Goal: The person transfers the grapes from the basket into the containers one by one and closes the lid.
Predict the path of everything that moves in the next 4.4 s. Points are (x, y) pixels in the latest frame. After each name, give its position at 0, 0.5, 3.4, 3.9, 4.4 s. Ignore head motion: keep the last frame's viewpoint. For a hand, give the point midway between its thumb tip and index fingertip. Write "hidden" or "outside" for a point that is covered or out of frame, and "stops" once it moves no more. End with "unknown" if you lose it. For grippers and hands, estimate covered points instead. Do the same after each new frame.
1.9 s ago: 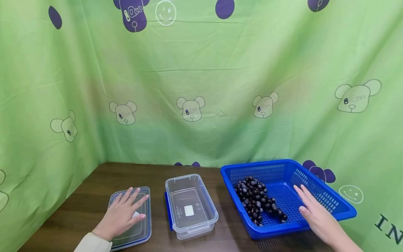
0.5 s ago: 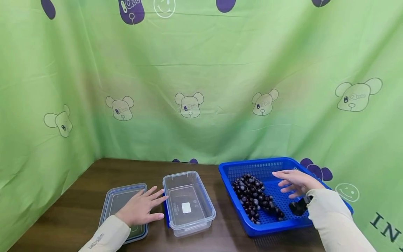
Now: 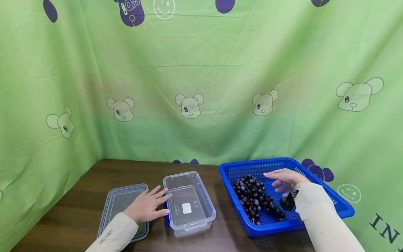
right hand: (278, 175) (274, 182) (273, 198) (275, 199) (271, 193)

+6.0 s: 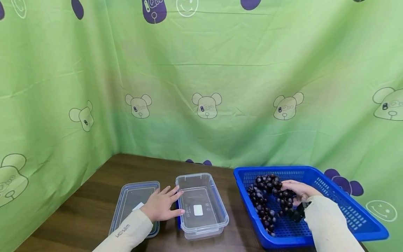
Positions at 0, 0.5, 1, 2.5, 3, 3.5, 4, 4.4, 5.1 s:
bunch of dark grapes: (278, 192) hidden hidden (240, 174) (224, 177) (212, 183) (206, 188) (202, 192) (196, 199)

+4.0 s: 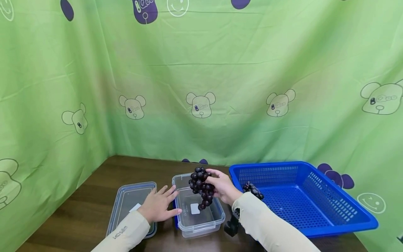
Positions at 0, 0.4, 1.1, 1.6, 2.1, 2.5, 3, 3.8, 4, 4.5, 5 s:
bunch of dark grapes: (202, 186) (199, 191) (192, 198) (190, 202) (191, 204) (193, 204) (201, 203) stops
right hand: (216, 176) (212, 181) (205, 189) (202, 196) (204, 203) (210, 196) (252, 175) (284, 176) (282, 179) (277, 184) (274, 192)

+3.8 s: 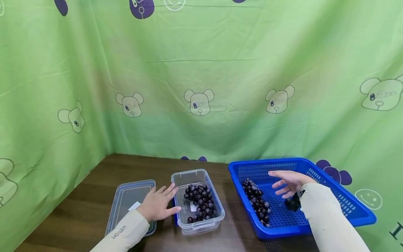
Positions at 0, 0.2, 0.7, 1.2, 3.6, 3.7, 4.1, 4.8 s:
bunch of dark grapes: (257, 202) (257, 202) (257, 202) (257, 202) hidden (260, 184) (260, 181) (243, 177)
right hand: (283, 174) (281, 176) (277, 181) (273, 190) unknown

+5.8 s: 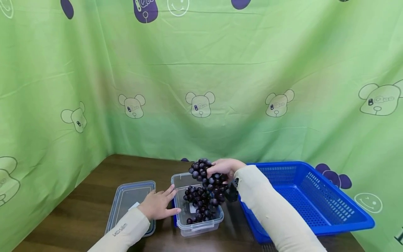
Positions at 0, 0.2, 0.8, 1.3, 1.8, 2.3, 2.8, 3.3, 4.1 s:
bunch of dark grapes: (210, 180) (204, 183) (193, 193) (192, 195) (189, 196) (190, 197) (192, 197) (195, 192) (195, 192)
left hand: (189, 200) (190, 200) (189, 201) (189, 200) (188, 199) (187, 199) (185, 200) (145, 187) (118, 214)
right hand: (219, 173) (213, 175) (202, 187) (200, 190) (199, 191) (200, 193) (207, 193) (208, 187) (169, 196)

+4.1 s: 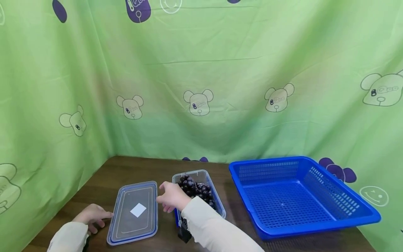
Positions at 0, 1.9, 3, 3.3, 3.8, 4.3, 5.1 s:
clear plastic lid with blue rim: (135, 211) (136, 206) (156, 192) (171, 186) (186, 176) (182, 182) (191, 165)
left hand: (120, 215) (124, 212) (143, 199) (159, 191) (174, 178) (171, 178) (175, 168)
right hand: (170, 196) (168, 214) (190, 201) (205, 195) (222, 185) (225, 184) (219, 168)

